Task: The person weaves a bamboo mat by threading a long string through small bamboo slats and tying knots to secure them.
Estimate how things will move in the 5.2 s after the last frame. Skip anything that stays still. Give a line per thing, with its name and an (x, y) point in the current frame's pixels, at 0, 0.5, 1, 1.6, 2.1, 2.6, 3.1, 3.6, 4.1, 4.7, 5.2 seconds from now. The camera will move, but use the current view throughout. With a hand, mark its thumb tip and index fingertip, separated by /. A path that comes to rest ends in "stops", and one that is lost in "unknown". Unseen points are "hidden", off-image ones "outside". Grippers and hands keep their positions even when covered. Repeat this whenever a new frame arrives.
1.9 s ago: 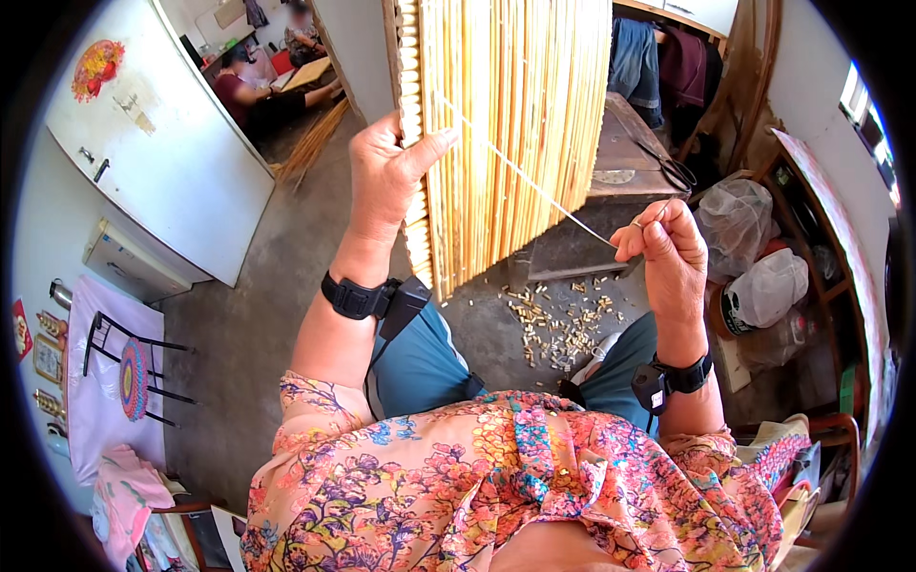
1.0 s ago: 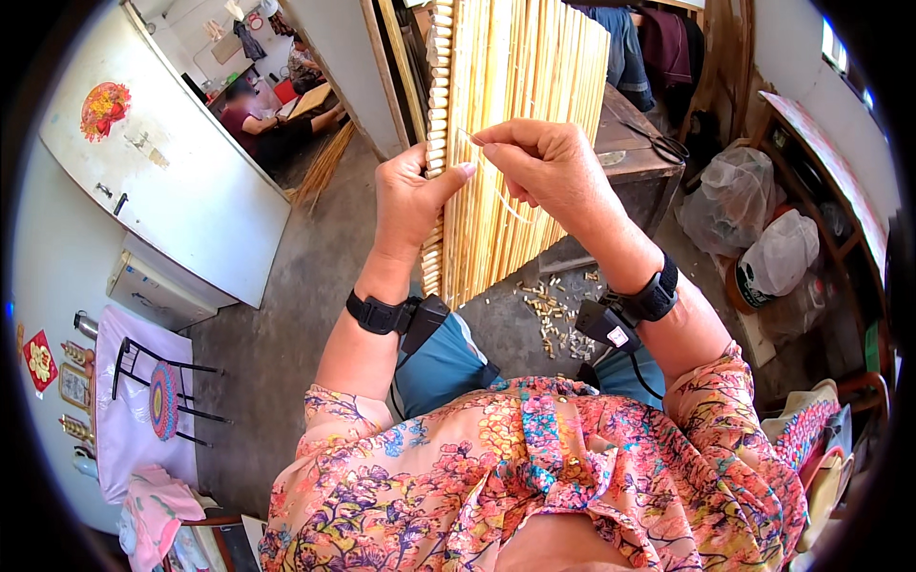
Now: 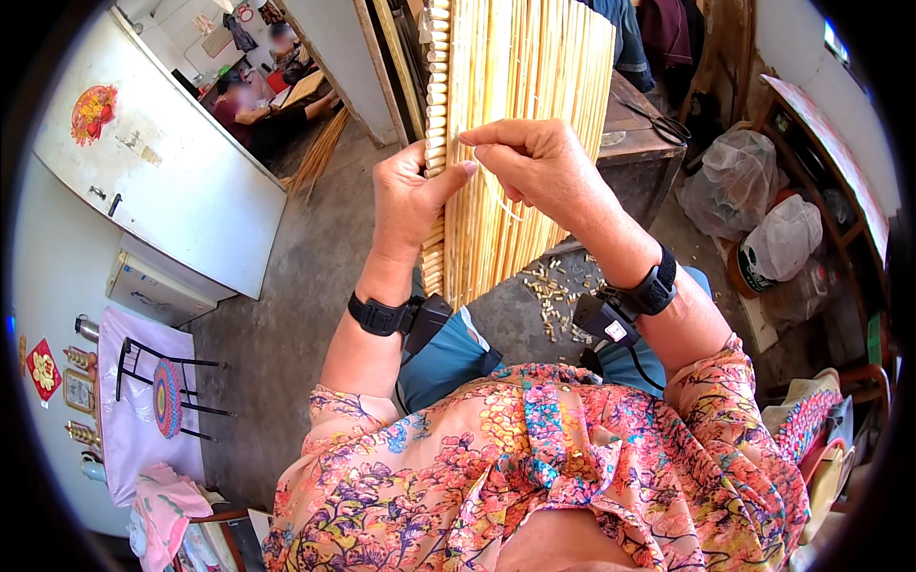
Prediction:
bamboo slat mat: (515, 114) (516, 119) (517, 123) (524, 126) (528, 128) (530, 128) (533, 128) (501, 115) (586, 76) (595, 171) (600, 173)
white string: (507, 209) (509, 212) (513, 216) (519, 219) (523, 221) (528, 219) (535, 222) (522, 225) (537, 212) hidden hidden
metal sewing needle: (457, 136) (465, 140) (466, 145) (474, 147) (480, 149) (484, 149) (491, 150) hidden hidden hidden hidden
left hand: (473, 162)/(469, 152) (475, 166)/(472, 152) (477, 169)/(475, 159) (481, 173)/(478, 163) (485, 175)/(482, 166) unknown

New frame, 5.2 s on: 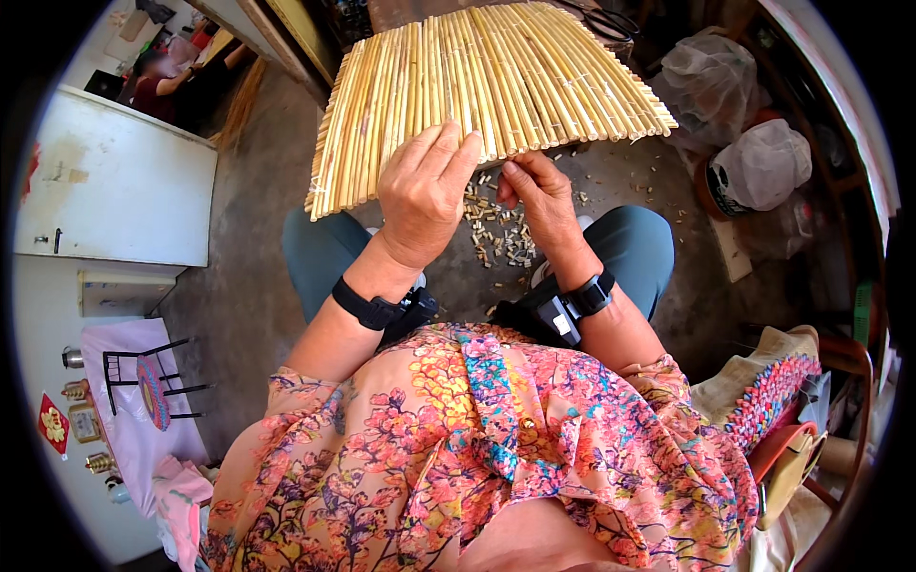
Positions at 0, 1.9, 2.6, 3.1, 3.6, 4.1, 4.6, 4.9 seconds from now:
bamboo slat mat: (479, 83) (465, 74) stops
left hand: (459, 159)/(473, 134) (434, 137)/(442, 118) (474, 150)/(474, 146) (463, 149)/(467, 143) (459, 145)/(464, 146) (464, 154)/(467, 156) (461, 158)/(462, 159) (455, 156)/(458, 157)
right hand: (504, 167)/(497, 163) (469, 155)/(465, 153) (476, 158)/(475, 160) (474, 160)/(472, 162) (476, 141)/(471, 143) (470, 145)/(468, 144) (466, 148)/(466, 152) (475, 147)/(471, 153)

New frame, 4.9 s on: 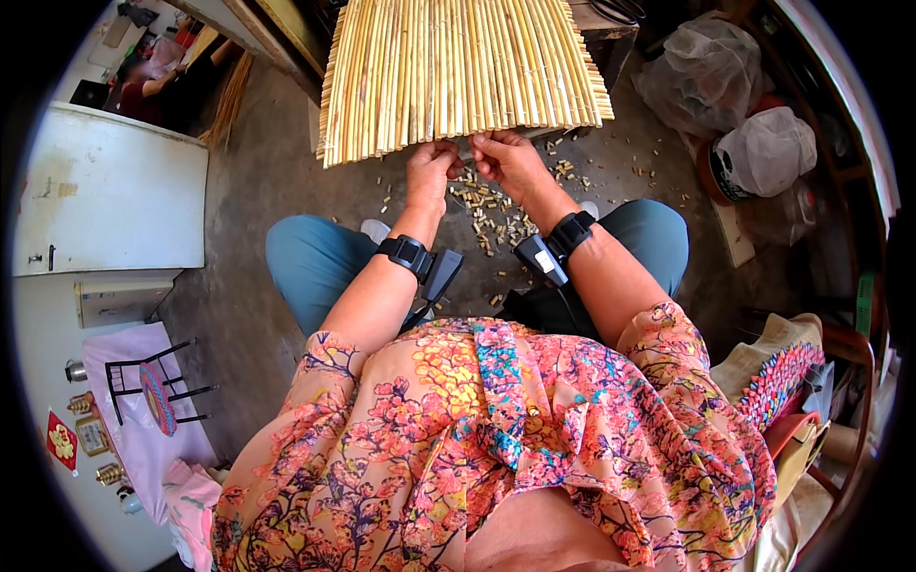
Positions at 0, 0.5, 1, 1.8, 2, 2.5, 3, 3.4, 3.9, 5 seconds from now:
bamboo slat mat: (461, 64) (457, 69) (457, 69) (455, 74) (458, 72) (457, 70) (451, 65) (451, 59) (458, 49) outside
white string: hidden hidden hidden hidden hidden hidden (478, 152) (493, 176) (539, 187) outside
left hand: (454, 145)/(457, 146) (450, 141)/(454, 149) (451, 135)/(450, 158) (461, 146)/(453, 139) (449, 160)/(443, 170) (412, 174)/(408, 164) (441, 159)/(430, 124) (450, 136)/(458, 93) (437, 104)/(451, 80) outside
right hand: (475, 136)/(471, 142) (474, 136)/(474, 142) (471, 137)/(470, 145) (472, 133)/(486, 147) (473, 143)/(477, 147) (475, 147)/(472, 126) (483, 166)/(477, 176) (510, 226)/(512, 235) (601, 266)/(590, 272) (770, 157)/(779, 160)

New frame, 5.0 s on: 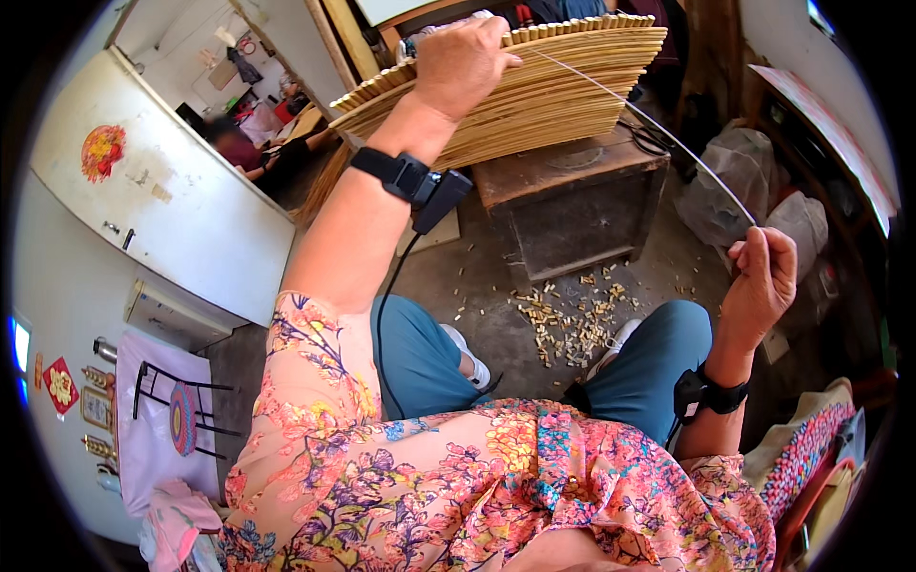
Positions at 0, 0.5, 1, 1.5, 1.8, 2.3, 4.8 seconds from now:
white string: (658, 126) (618, 116) (536, 138) (550, 77) (528, 68) (525, 63) (522, 70)
metal sewing needle: hidden (752, 248) hidden hidden hidden (521, 66) (518, 72)
left hand: (511, 56)/(495, 29) (518, 55)/(496, 29) (506, 58)/(495, 36) (508, 58)/(508, 35) (506, 55)/(502, 36) (495, 56)/(493, 35) (492, 62)/(491, 41)
right hand: (747, 229)/(754, 228) (716, 243)/(728, 237) (533, 229)/(543, 236) (567, 108)/(561, 110) (544, 90)/(535, 94) (530, 82)/(532, 84) (532, 89)/(524, 97)

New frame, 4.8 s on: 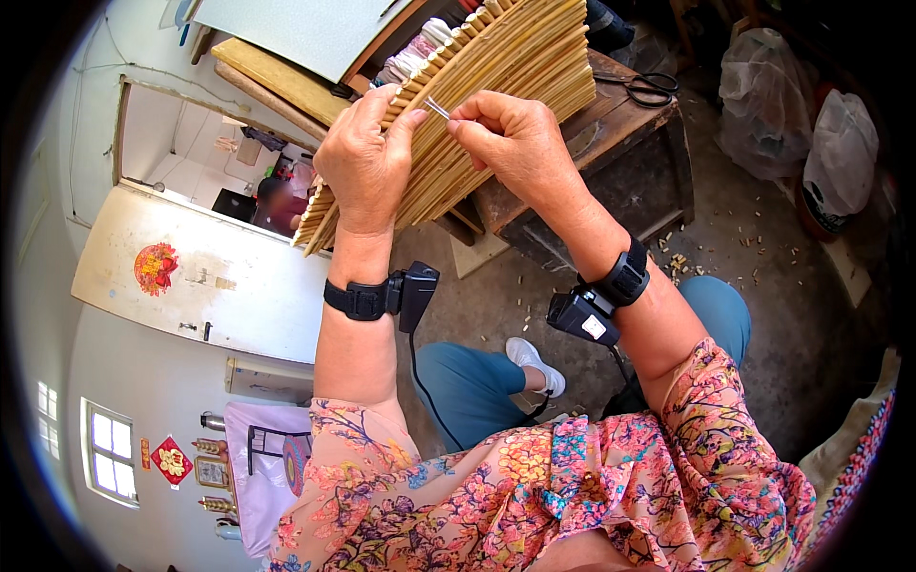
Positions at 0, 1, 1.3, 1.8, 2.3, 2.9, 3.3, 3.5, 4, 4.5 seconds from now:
bamboo slat mat: (458, 117) (458, 117) (467, 124) (520, 232) (522, 235) (526, 234) (528, 239) (530, 240) (533, 243) (529, 247)
white string: (439, 106) (439, 109) (460, 137) hidden hidden hidden hidden hidden hidden hidden
metal sewing needle: (437, 110) (436, 113) (457, 140) hidden hidden hidden hidden hidden hidden hidden
left hand: (412, 109)/(398, 89) (414, 111)/(398, 94) (438, 142)/(420, 129) (529, 292)/(533, 272) (538, 298)/(538, 277) (547, 305)/(551, 286) (555, 309)/(557, 289) (558, 312)/(560, 291) stops
right hand: (458, 123)/(458, 131) (458, 125)/(458, 131) (479, 153)/(480, 162) (576, 286)/(571, 283) (582, 294)/(575, 288) (586, 294)/(580, 288) (591, 295)/(586, 291) (593, 294)/(591, 293) (591, 289)/(591, 299) (588, 290)/(583, 293)

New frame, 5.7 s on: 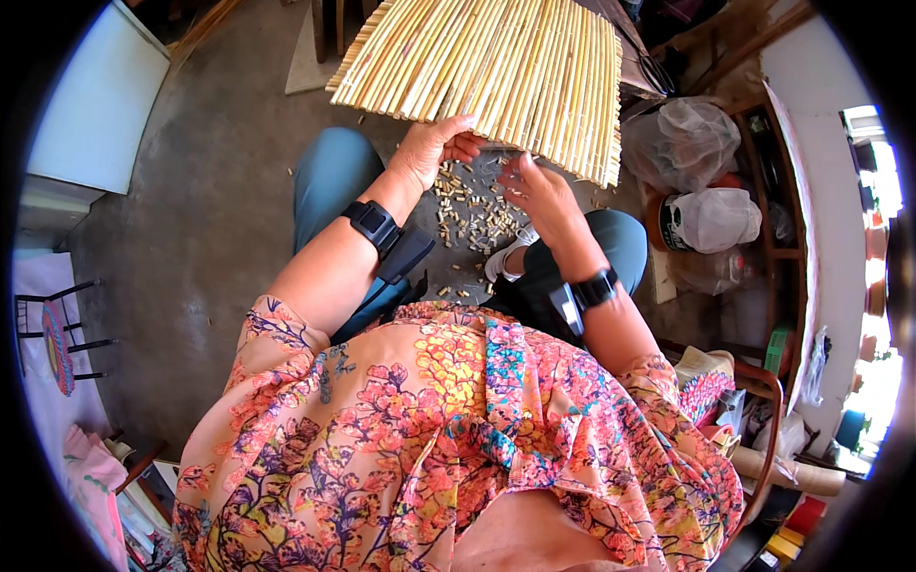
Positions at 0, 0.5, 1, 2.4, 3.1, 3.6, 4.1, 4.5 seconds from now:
white string: hidden hidden hidden hidden hidden hidden (564, 100) (606, 88)
left hand: (473, 116)/(479, 127) (480, 117)/(488, 116) (477, 118)/(489, 115) (478, 120)/(491, 117) (485, 128)/(491, 116) (499, 141)/(500, 124) (497, 141)/(499, 127) (497, 138)/(501, 135)
right hand: (532, 155)/(513, 158) (511, 129)/(513, 119) (501, 126)/(506, 123) (504, 127)/(508, 123) (507, 128)/(510, 123) (503, 128)/(507, 125) (646, 31)/(635, 26) (664, 28)/(658, 16)

